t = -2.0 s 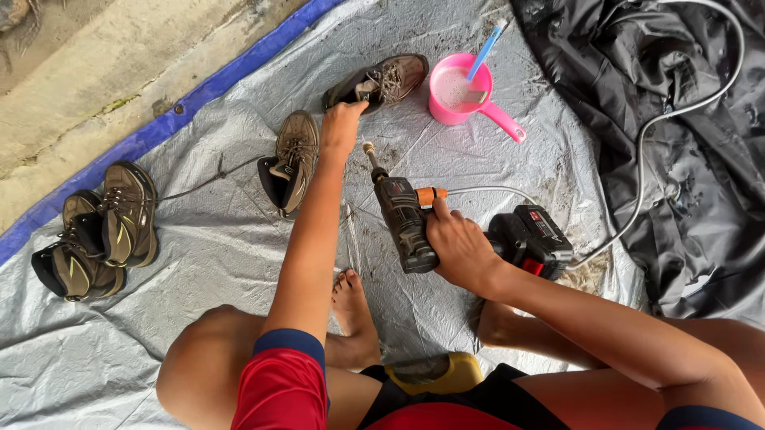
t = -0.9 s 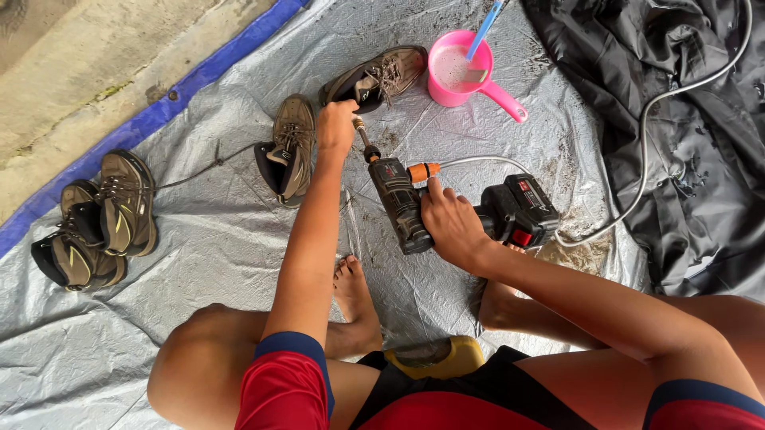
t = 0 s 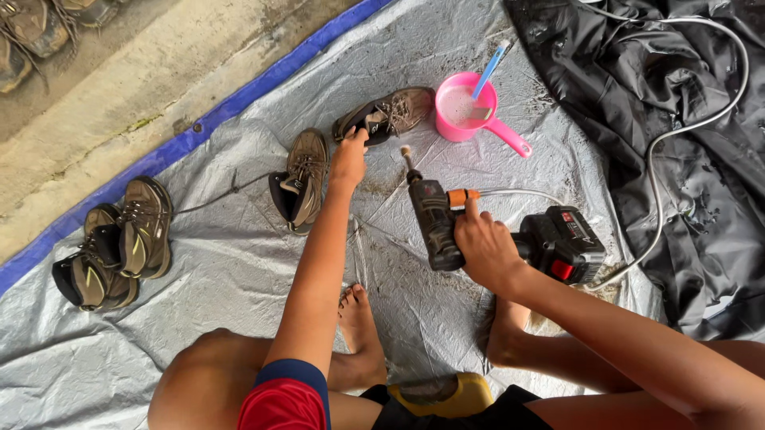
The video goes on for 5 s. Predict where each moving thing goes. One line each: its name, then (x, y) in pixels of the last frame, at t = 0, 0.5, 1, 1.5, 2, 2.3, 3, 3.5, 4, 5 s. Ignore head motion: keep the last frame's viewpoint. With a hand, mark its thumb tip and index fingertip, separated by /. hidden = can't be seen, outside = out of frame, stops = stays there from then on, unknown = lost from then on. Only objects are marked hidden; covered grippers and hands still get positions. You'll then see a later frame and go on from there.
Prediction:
black cordless pressure washer: (490, 235) (466, 242) (471, 240) (478, 238) (506, 226) (505, 226) (501, 230) (477, 240) (469, 240) (465, 243)
left hand: (364, 153)/(366, 143) (364, 155)/(367, 148) (361, 156)/(368, 145) (362, 160)/(367, 149) (362, 163)/(368, 149) (363, 162)/(369, 149) (364, 159)/(368, 147) (365, 168)/(369, 148) (363, 167)/(370, 144) (366, 174)/(372, 149)
right hand: (476, 251)/(470, 229) (453, 261)/(443, 239) (461, 258)/(450, 234) (465, 254)/(456, 234) (488, 242)/(486, 219) (487, 243)/(485, 219) (485, 243)/(480, 226) (464, 258)/(453, 236) (457, 253)/(447, 239) (452, 260)/(444, 242)

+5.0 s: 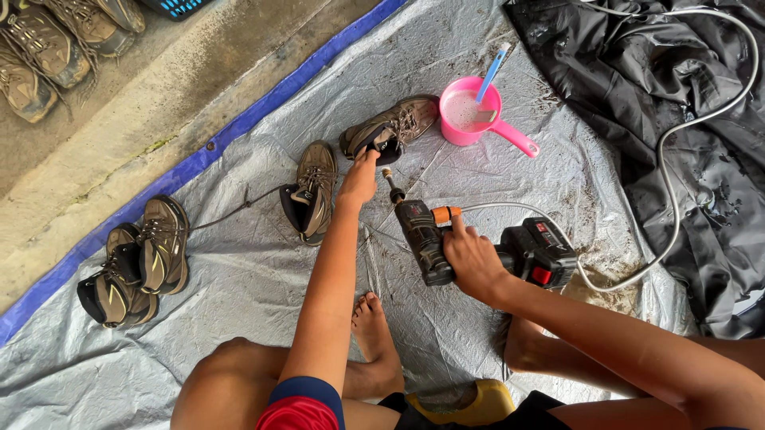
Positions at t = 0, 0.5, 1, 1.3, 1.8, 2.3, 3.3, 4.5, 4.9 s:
black cordless pressure washer: (475, 246) (499, 232) (484, 246) (495, 243) (479, 256) (506, 244) (498, 241) (491, 250) (483, 262)
left hand: (373, 183)/(378, 158) (373, 183)/(378, 158) (388, 174)/(385, 158) (385, 174)/(381, 160) (390, 168)/(381, 146) (395, 174)/(378, 142) (391, 175)/(387, 164) (381, 148)/(373, 149) (378, 140)/(370, 136)
right hand: (463, 263)/(454, 246) (487, 247)/(481, 228) (470, 263)/(464, 246) (480, 256)/(475, 241) (465, 271)/(458, 256) (494, 258)/(486, 246) (485, 255)/(478, 241) (481, 267)/(471, 252) (473, 281)/(462, 262)

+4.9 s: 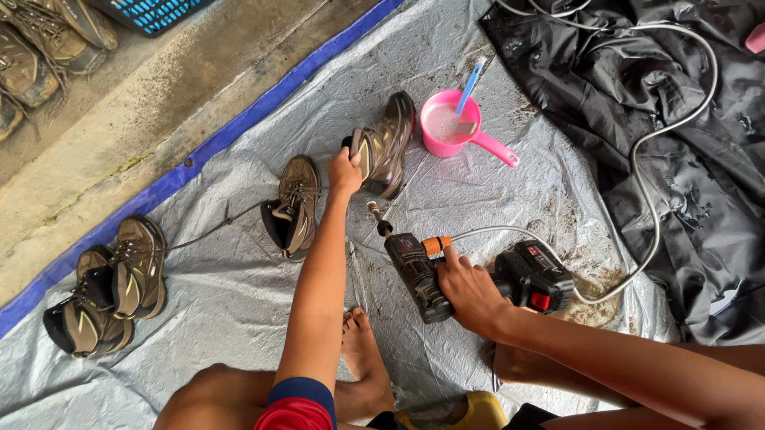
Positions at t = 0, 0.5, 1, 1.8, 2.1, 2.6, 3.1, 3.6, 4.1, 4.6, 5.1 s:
brown hiking boot: (385, 143) (371, 141) (373, 137) (371, 138) (371, 139) (372, 139) (373, 140) (374, 140) (373, 140) (373, 143) (365, 147)
black cordless pressure washer: (469, 276) (476, 275) (480, 262) (486, 262) (479, 271) (489, 259) (485, 259) (476, 268) (478, 263) stops
left hand: (361, 155)/(352, 151) (379, 184)/(358, 150) (369, 175)/(347, 160) (366, 178)/(357, 144) (364, 179)/(356, 145) (365, 178)/(356, 145) (365, 179)/(357, 146) (365, 177)/(356, 145) (365, 180)/(349, 144) (372, 181)/(324, 155) (357, 171)/(316, 153)
right hand: (460, 296)/(448, 276) (464, 294)/(452, 273) (472, 285)/(460, 263) (471, 275)/(464, 263) (467, 284)/(460, 275) (478, 270)/(469, 260) (473, 272)/(466, 262) (466, 281)/(457, 269) (468, 275)/(459, 264) (471, 268)/(462, 263) (469, 274)/(463, 268)

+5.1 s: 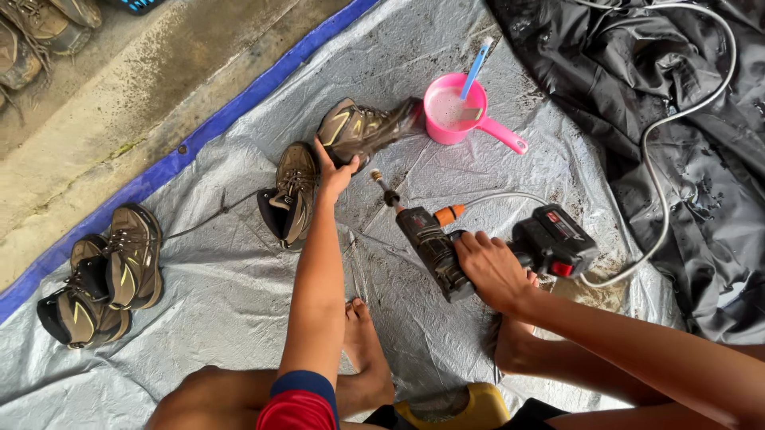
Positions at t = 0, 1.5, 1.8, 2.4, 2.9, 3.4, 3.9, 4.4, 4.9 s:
black cordless pressure washer: (486, 247) (488, 251) (483, 256) (480, 253) (503, 236) (516, 230) (524, 223) (520, 228) (495, 244)
left hand: (357, 155)/(313, 136) (363, 169)/(316, 143) stops
right hand: (472, 263)/(466, 256) (481, 269)/(467, 259) (473, 275)/(459, 261) (471, 272)/(457, 259) (492, 257)/(478, 238) (506, 253)/(491, 232) (508, 239)/(496, 222) (504, 241)/(492, 227) (486, 265)/(469, 247)

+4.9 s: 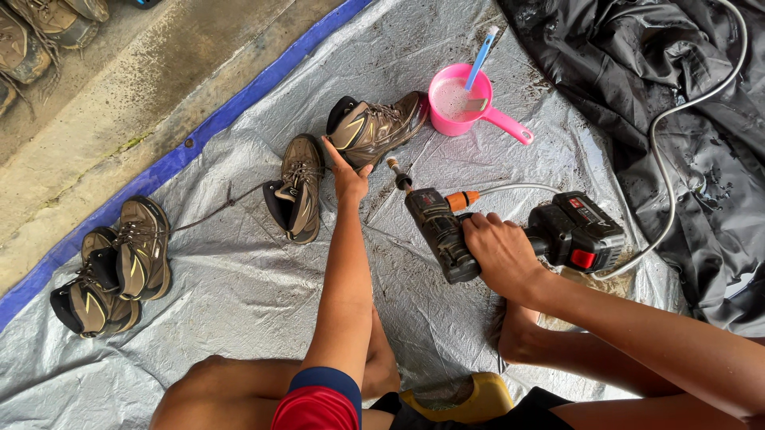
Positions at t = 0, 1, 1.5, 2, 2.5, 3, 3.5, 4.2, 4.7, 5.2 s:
black cordless pressure washer: (500, 234) (502, 234) (516, 224) (531, 213) (532, 211) (518, 225) (494, 246) (507, 239) (527, 225) (538, 217)
right hand: (491, 255)/(474, 237) (489, 255)/(476, 239) (501, 243)/(489, 224) (516, 228)/(504, 212) (513, 230)/(504, 209) (505, 242)/(491, 227) (482, 265)/(469, 252) (497, 258)/(482, 245) (518, 249)/(501, 227) (522, 245)/(511, 217)

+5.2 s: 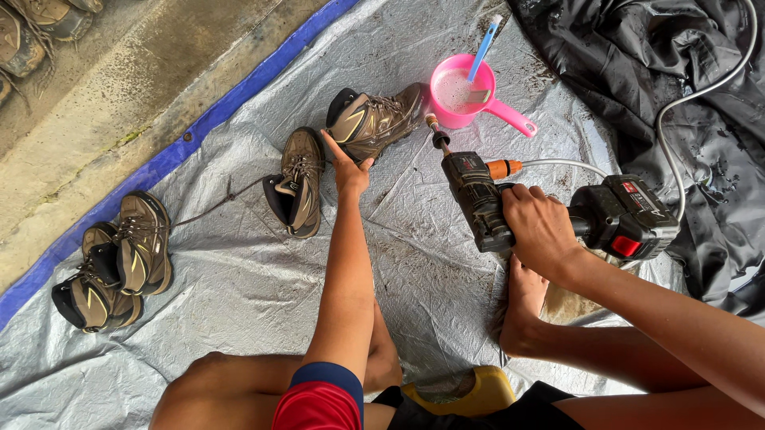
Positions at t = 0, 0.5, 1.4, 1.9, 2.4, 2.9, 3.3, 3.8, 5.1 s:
black cordless pressure washer: (540, 210) (538, 214) (503, 246) (514, 235) (541, 209) (519, 233) (494, 252) (525, 223) (498, 251)
right hand: (525, 239)/(514, 211) (521, 241)/(510, 216) (496, 265)/(481, 257) (505, 256)/(489, 243) (528, 233)/(514, 211) (509, 251)/(492, 237) (488, 271)/(473, 261) (512, 242)/(499, 228) (489, 271)/(477, 259)

